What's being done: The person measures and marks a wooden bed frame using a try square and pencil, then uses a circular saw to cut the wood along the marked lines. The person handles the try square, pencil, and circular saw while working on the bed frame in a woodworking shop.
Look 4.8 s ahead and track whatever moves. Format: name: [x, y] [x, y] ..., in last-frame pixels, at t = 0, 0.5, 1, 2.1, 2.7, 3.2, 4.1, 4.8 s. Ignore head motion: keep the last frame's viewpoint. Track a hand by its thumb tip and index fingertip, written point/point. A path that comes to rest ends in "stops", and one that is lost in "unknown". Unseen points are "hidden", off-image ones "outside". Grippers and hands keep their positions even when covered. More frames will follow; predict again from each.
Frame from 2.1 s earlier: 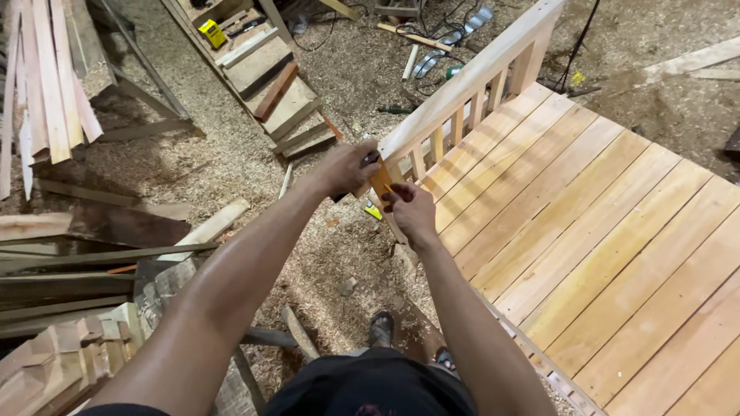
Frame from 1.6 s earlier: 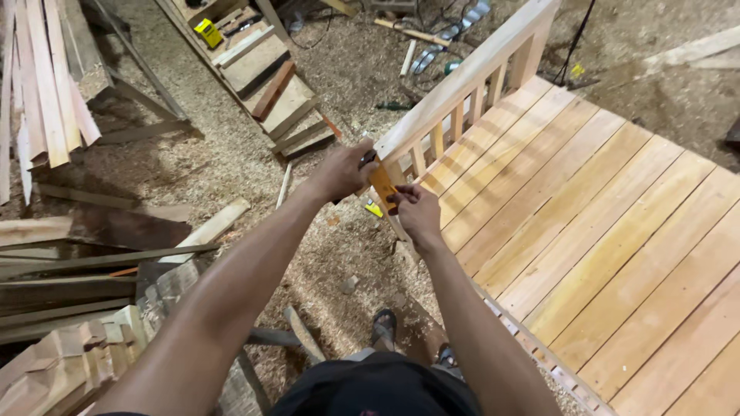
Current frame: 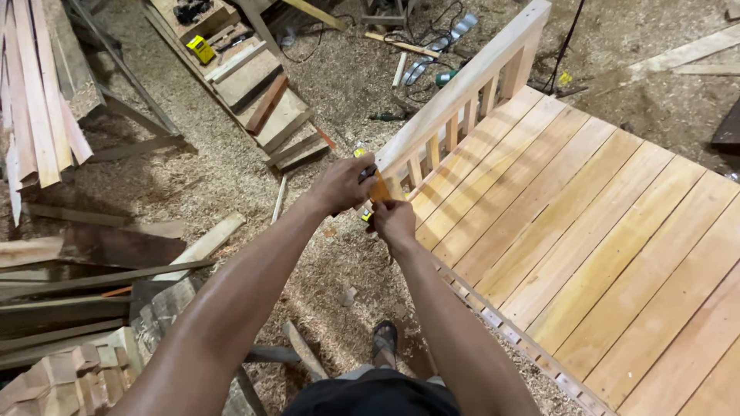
orange try square with black handle: [377, 186] [376, 187] [388, 177] [369, 149] [386, 179] [397, 192] [395, 184] [393, 184]
short orange pencil: [377, 202] [379, 197] [406, 202] [396, 174] [416, 197] [416, 199] [415, 192] [413, 194]
left hand: [375, 179]/[366, 171] [375, 180]/[366, 175] [379, 152]/[370, 150] [351, 127]/[353, 128] [368, 156]/[368, 135] [385, 151]/[398, 138] [382, 146]/[387, 135] [379, 147]/[384, 135]
right hand: [375, 200]/[370, 211] [375, 193]/[369, 199] [402, 203]/[396, 208] [401, 175]/[402, 175] [413, 203]/[415, 203] [411, 201]/[413, 207] [418, 193]/[422, 198] [417, 194]/[420, 198]

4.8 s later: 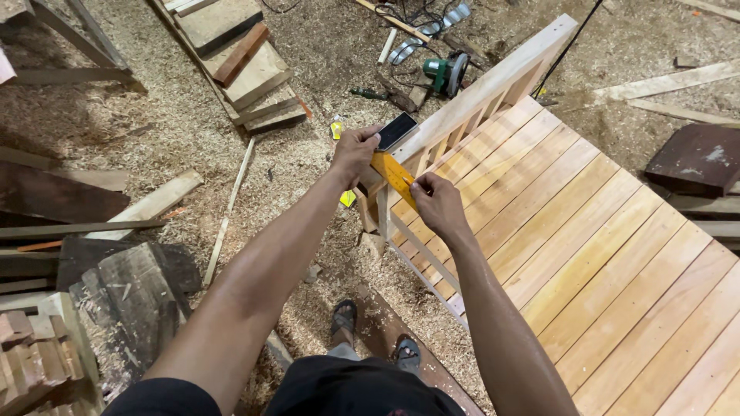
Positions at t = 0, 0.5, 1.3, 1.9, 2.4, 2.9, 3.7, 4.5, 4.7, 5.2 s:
orange try square with black handle: [391, 171] [390, 168] [388, 162] [401, 181] [431, 125] [465, 144] [519, 105] [516, 73] stops
short orange pencil: [409, 184] [400, 166] [386, 172] [397, 177] [447, 151] [486, 142] [543, 129] [533, 91] [523, 85] [511, 79]
left hand: [384, 131]/[389, 119] [387, 134]/[389, 122] [386, 141]/[389, 129] [389, 131]/[397, 126] [422, 108]/[435, 84] [439, 118]/[445, 86] [501, 96]/[488, 72] [507, 65]/[500, 53] [507, 61]/[500, 48] [502, 59]/[495, 51]
right hand: [414, 185]/[415, 189] [407, 173]/[410, 173] [380, 182]/[393, 186] [400, 179]/[409, 179] [450, 152]/[444, 167] [491, 147]/[479, 155] [547, 134]/[547, 136] [537, 94]/[527, 99] [525, 89]/[518, 92] [515, 81]/[508, 85]

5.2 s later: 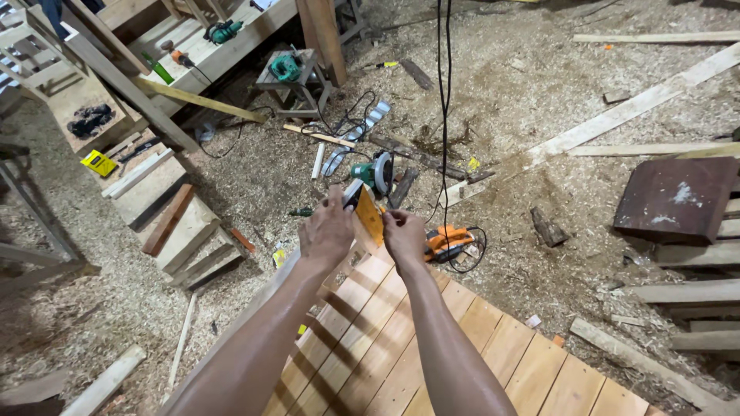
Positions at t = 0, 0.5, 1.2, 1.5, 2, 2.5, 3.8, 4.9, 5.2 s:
orange try square with black handle: [368, 214] [366, 213] [366, 214] [366, 212] [366, 213] [373, 211] [373, 206] [481, 359] outside
short orange pencil: [384, 210] [382, 212] [378, 211] [377, 202] [416, 198] [405, 177] [367, 176] [603, 411] outside
left hand: [350, 209]/[340, 203] [348, 206]/[339, 189] [348, 209]/[341, 204] [351, 212]/[343, 205] [324, 195]/[325, 206] [349, 201]/[322, 190] [358, 199]/[329, 183] [460, 346]/[435, 316] outside
right hand: [386, 213]/[386, 215] [383, 212]/[383, 213] [380, 211]/[381, 211] [382, 203]/[380, 211] [418, 201]/[413, 206] [410, 182]/[407, 185] [368, 184]/[370, 184] outside/[588, 407] outside

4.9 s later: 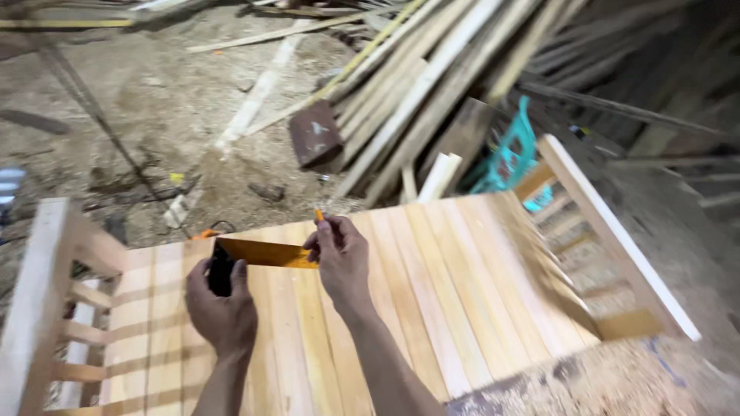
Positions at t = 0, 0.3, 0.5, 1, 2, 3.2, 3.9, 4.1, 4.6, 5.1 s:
orange try square with black handle: [257, 253] [345, 254] [404, 259] [517, 273] [597, 275] [558, 198] [543, 184] [533, 179] [497, 188] [494, 198]
short orange pencil: [319, 217] [414, 242] [477, 266] [585, 291] [694, 289] [583, 186] [556, 148] [554, 139] [512, 151] [475, 187]
left hand: [242, 262]/[212, 262] [328, 260]/[305, 251] [382, 262]/[363, 251] [499, 272]/[475, 256] [565, 261]/[545, 248] [545, 200]/[524, 205] [536, 189]/[524, 187] [528, 181]/[518, 184] [494, 200]/[488, 183] [493, 207]/[486, 198]
right hand: [322, 224]/[315, 223] [417, 253]/[410, 252] [480, 278]/[469, 275] [589, 298]/[577, 296] [698, 298]/[689, 301] [591, 188]/[586, 191] [562, 147]/[557, 151] [559, 141]/[554, 145] [517, 153]/[514, 153] [479, 187]/[477, 188]

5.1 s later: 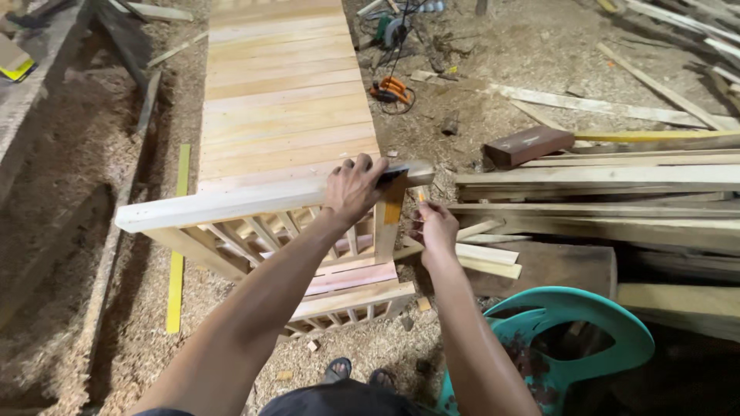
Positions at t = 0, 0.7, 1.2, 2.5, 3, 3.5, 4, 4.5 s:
orange try square with black handle: [394, 193] [391, 194] [391, 194] [399, 197] [398, 201] [398, 203] [415, 200] [410, 202]
short orange pencil: [421, 196] [404, 198] [402, 199] [442, 182] [430, 182] [411, 183] [421, 169] [417, 171]
left hand: [381, 189]/[384, 165] [383, 189]/[376, 170] [385, 189]/[375, 174] [387, 167]/[382, 144] [386, 167]/[376, 146] [387, 167]/[379, 147] [404, 167]/[396, 152] [399, 167]/[388, 153]
right hand: [422, 204]/[421, 204] [403, 202]/[401, 200] [403, 202]/[402, 201] [444, 186]/[442, 188] [431, 186]/[430, 188] [414, 186]/[413, 183] [422, 172]/[422, 168] [421, 176]/[422, 175]

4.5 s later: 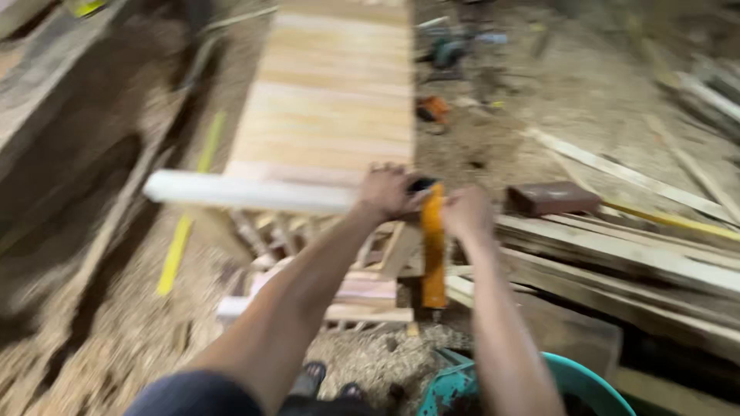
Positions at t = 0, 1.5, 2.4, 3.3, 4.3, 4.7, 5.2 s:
orange try square with black handle: [432, 231] [393, 209] [391, 206] [391, 211] [288, 173] [192, 151] [129, 89]
short orange pencil: [446, 201] [412, 210] hidden [403, 214] [291, 146] [230, 117] [184, 24]
left hand: [431, 194]/[423, 176] [378, 180]/[369, 159] [378, 198]/[368, 178] [380, 199]/[370, 177] [251, 145]/[238, 140] [149, 118]/[143, 115] [82, 75]/[79, 97]
right hand: [449, 208]/[450, 207] [418, 218]/[416, 220] [397, 235]/[395, 237] [401, 218]/[398, 221] [294, 151]/[292, 157] [234, 126]/[230, 128] [186, 33]/[185, 35]

